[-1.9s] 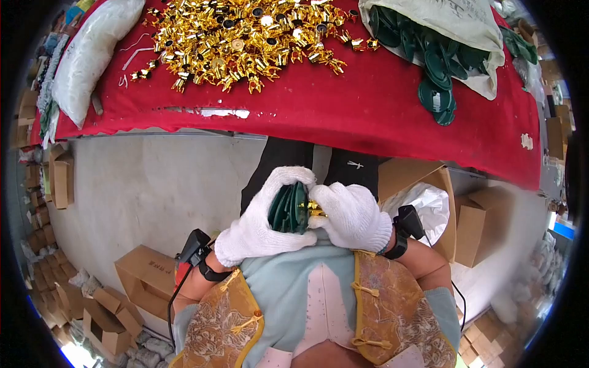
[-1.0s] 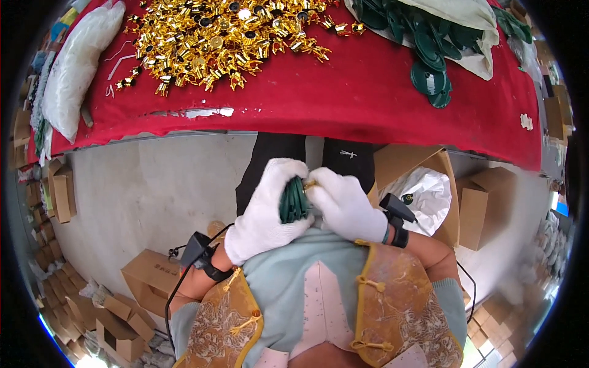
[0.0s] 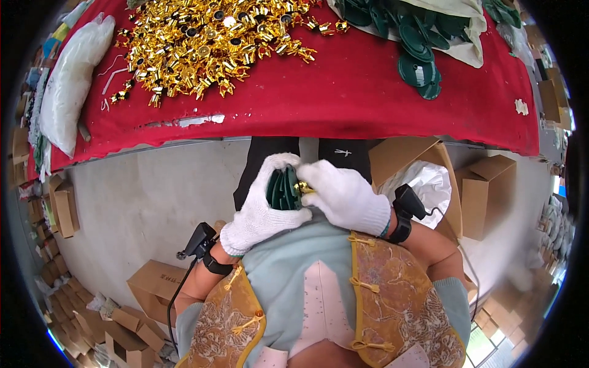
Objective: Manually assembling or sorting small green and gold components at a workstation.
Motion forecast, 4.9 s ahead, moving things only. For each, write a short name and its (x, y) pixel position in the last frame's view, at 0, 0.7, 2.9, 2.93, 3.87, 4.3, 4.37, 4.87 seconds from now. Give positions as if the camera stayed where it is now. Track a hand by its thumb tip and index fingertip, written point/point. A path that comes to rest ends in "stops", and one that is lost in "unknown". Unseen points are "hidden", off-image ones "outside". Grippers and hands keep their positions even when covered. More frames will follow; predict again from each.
stack of green plastic discs: (283, 189) (284, 189) (269, 99) (270, 99) (291, 130) (284, 143) (287, 145) (311, 167)
gold crown-shaped plastic piece: hidden hidden (322, 70) (318, 79) (311, 127) (311, 141) (314, 145) (314, 151)
left hand: (305, 214)/(295, 166) (309, 215)/(300, 166) (288, 122)/(278, 69) (293, 124)/(279, 70) (321, 157)/(304, 102) (317, 173)/(301, 117) (317, 177)/(303, 118) (314, 178)/(323, 140)
right hand: (308, 197)/(302, 177) (307, 198)/(304, 179) (326, 76)/(319, 60) (323, 84)/(313, 66) (320, 128)/(307, 112) (311, 154)/(310, 128) (312, 158)/(310, 129) (321, 150)/(316, 156)

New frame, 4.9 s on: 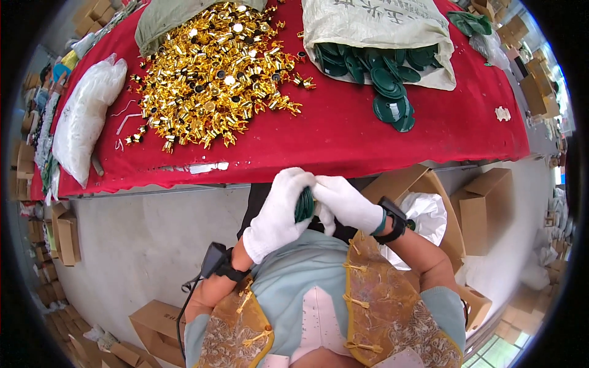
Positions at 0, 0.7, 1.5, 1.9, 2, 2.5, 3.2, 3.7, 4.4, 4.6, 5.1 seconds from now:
stack of green plastic discs: (305, 204) (289, 201) (291, 210) (306, 225) (293, 214) (305, 227) (294, 225) (287, 221) (305, 209) (299, 185) (269, 156)
gold crown-shaped plastic piece: (306, 191) (307, 197) (308, 209) (308, 206) (308, 205) (307, 210) (306, 215) (301, 219) (350, 206) (433, 226) hidden
green plastic disc: hidden hidden hidden hidden hidden hidden hidden hidden (340, 208) (432, 222) hidden
left hand: (308, 214)/(313, 180) (311, 220)/(302, 183) (308, 228)/(300, 189) (303, 227)/(312, 201) (308, 228)/(304, 195) (304, 230)/(309, 203) (305, 235)/(303, 204) (305, 235)/(296, 199) (316, 230)/(322, 193) (312, 205)/(312, 167) (274, 154)/(276, 130)
right hand: (312, 189)/(309, 195) (307, 207)/(306, 195) (306, 220)/(305, 200) (309, 209)/(311, 220) (306, 215)/(307, 206) (307, 212)/(312, 223) (304, 223)/(305, 220) (301, 229)/(301, 212) (348, 223)/(351, 213) (426, 225)/(439, 211) (309, 99)/(309, 81)

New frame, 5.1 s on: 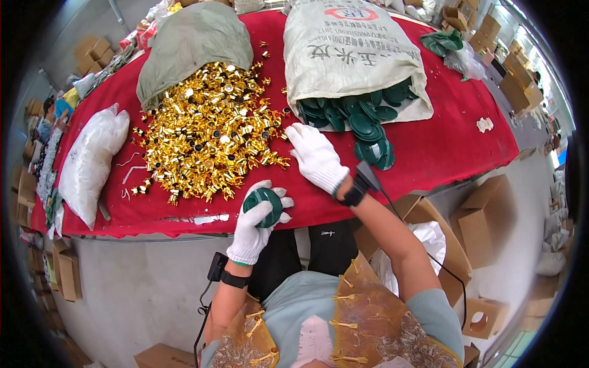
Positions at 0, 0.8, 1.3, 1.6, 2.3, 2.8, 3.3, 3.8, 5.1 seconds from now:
stack of green plastic discs: (263, 207) (282, 225) (286, 228) (285, 229) (294, 239) (290, 248) (297, 255) (290, 258) (299, 249)
gold crown-shaped plastic piece: hidden (306, 216) (303, 224) (303, 224) (305, 234) (303, 246) (303, 252) (303, 257) hidden
left hand: (267, 204)/(268, 183) (312, 250)/(293, 200) (314, 250)/(293, 203) (313, 250)/(292, 204) (312, 261)/(300, 220) (315, 271)/(298, 230) (316, 274)/(302, 236) (311, 277)/(298, 240) (311, 260)/(301, 232)
right hand: (295, 151)/(293, 135) (306, 227)/(298, 210) (304, 230)/(295, 215) (304, 231)/(294, 215) (304, 243)/(302, 234) (301, 254)/(301, 240) (305, 249)/(306, 252) (304, 267)/(299, 252) (304, 245)/(303, 242)

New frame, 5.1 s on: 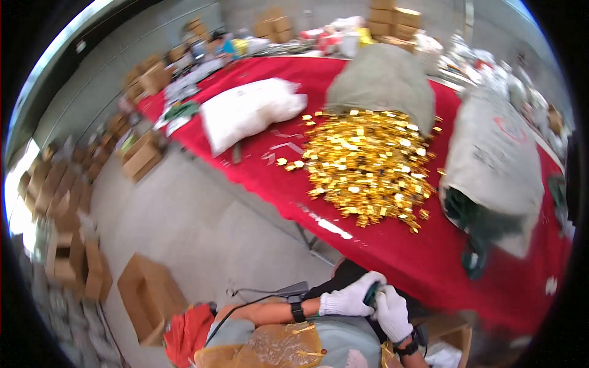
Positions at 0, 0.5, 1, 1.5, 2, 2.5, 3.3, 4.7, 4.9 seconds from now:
stack of green plastic discs: (371, 294) (367, 294) (363, 294) (362, 293) (362, 291) (356, 284) (356, 287) (354, 293) (367, 292)
left hand: (372, 309)/(382, 283) (354, 300)/(373, 290) (367, 301)/(381, 275) (361, 303)/(374, 284) (363, 299)/(376, 280) (365, 300)/(374, 281) (358, 298)/(369, 286) (363, 299)/(373, 283) (368, 305)/(380, 282)
right hand: (377, 294)/(377, 291) (357, 291)/(356, 287) (366, 277)/(360, 281) (365, 279)/(363, 280) (374, 272)/(361, 279) (361, 281)/(361, 281) (360, 279)/(363, 280) (365, 292)/(358, 302) (373, 299)/(370, 299)

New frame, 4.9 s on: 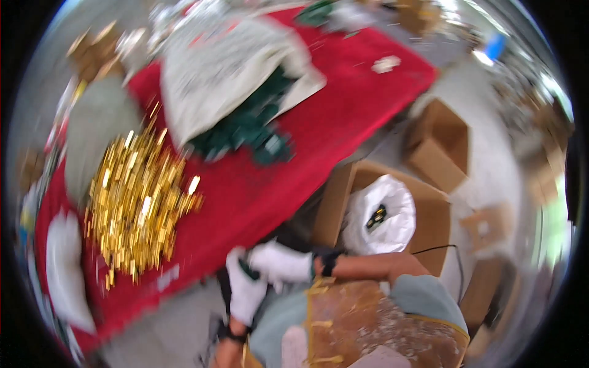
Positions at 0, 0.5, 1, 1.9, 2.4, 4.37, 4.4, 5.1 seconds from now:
stack of green plastic discs: (248, 270) (246, 273) (244, 271) (258, 271) (303, 226) (214, 268) (213, 269) (225, 272)
gold crown-shaped plastic piece: hidden (252, 264) (313, 225) hidden hidden hidden hidden hidden
gold crown-shaped plastic piece: (193, 185) (193, 185) (193, 185) (193, 185) (193, 185) hidden hidden (234, 255)
white woven bag: (380, 216) (380, 216) (380, 216) (379, 213) (354, 227) (346, 209) stops
left hand: (265, 272)/(245, 253) (261, 274)/(240, 254) (262, 278)/(250, 253) (266, 266)/(262, 253) (316, 235)/(313, 223) (215, 271)/(209, 242) (218, 274)/(208, 243) (257, 277)/(218, 250)
right hand: (255, 270)/(254, 273) (257, 267)/(247, 259) (316, 236)/(314, 231) (350, 219)/(350, 210) (295, 247)/(290, 243) (202, 192)/(187, 184) (203, 191)/(190, 186) (243, 259)/(229, 252)

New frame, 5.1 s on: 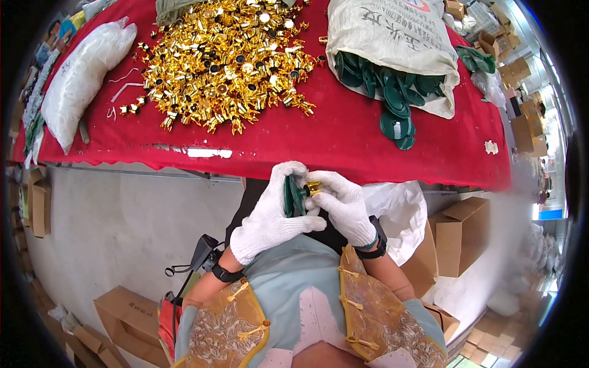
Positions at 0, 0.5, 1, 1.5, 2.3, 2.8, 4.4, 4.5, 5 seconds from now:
stack of green plastic discs: (293, 196) (296, 201) (306, 197) (297, 207) (285, 192) (282, 197) (293, 203) (288, 207) (296, 215)
gold crown-shaped plastic piece: (313, 188) (315, 195) (320, 194) hidden hidden hidden hidden (299, 201) hidden
left hand: (322, 226)/(304, 171) (324, 227)/(307, 175) (322, 223)/(310, 174) (316, 207)/(307, 182) (298, 192)/(301, 184) (272, 172)/(292, 180) (305, 205)/(300, 190) (275, 183)/(295, 185) (301, 211)/(300, 197)
right hand: (315, 197)/(306, 179) (318, 201)/(308, 183) (319, 204)/(312, 187) (298, 194)/(292, 201) (287, 202)/(290, 202) (284, 204)/(290, 174) (301, 203)/(305, 220) (298, 208)/(303, 196) (300, 211)/(301, 225)

